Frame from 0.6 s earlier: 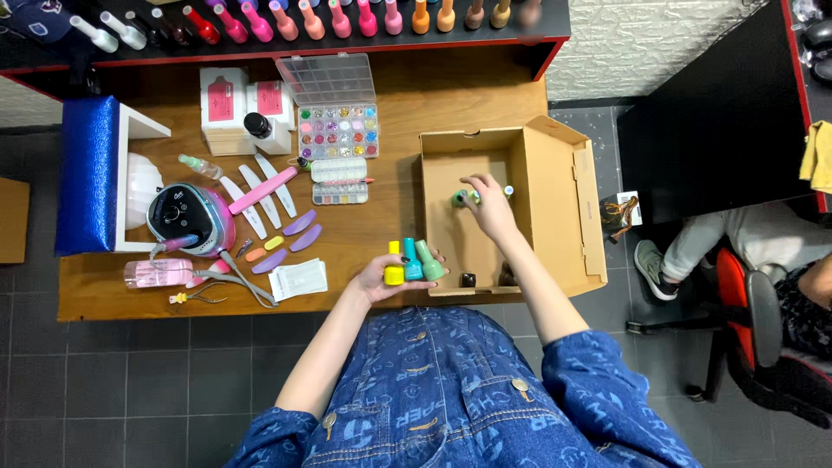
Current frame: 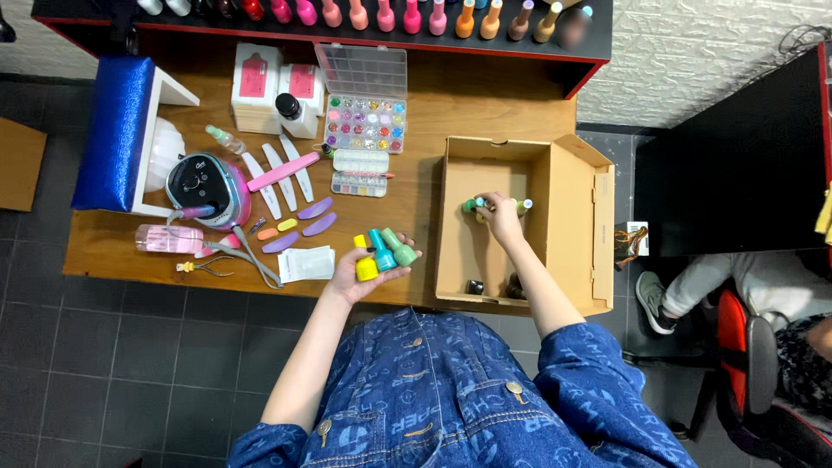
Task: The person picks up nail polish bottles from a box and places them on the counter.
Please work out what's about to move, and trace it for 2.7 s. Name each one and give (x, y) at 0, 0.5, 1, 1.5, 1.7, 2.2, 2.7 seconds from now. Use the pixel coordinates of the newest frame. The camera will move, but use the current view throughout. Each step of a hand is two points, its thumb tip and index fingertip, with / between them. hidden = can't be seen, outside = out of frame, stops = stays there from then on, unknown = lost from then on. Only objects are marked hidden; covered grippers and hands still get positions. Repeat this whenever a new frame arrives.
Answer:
yellow, teal and green nail polish bottles: (383, 255) (348, 253) (286, 232) (179, 175) (168, 161) (187, 142) (186, 137)
pair of green nail polish bottles: (477, 208) (489, 174) (390, 100) outside outside outside outside
left hand: (372, 252)/(403, 235) (335, 253)/(364, 229) (271, 230)/(295, 201) (158, 167)/(196, 145) (150, 149)/(188, 133) (169, 130)/(198, 125) (169, 123)/(198, 116)
right hand: (476, 210)/(475, 197) (493, 167)/(498, 154) (393, 93)/(395, 73) outside outside outside outside

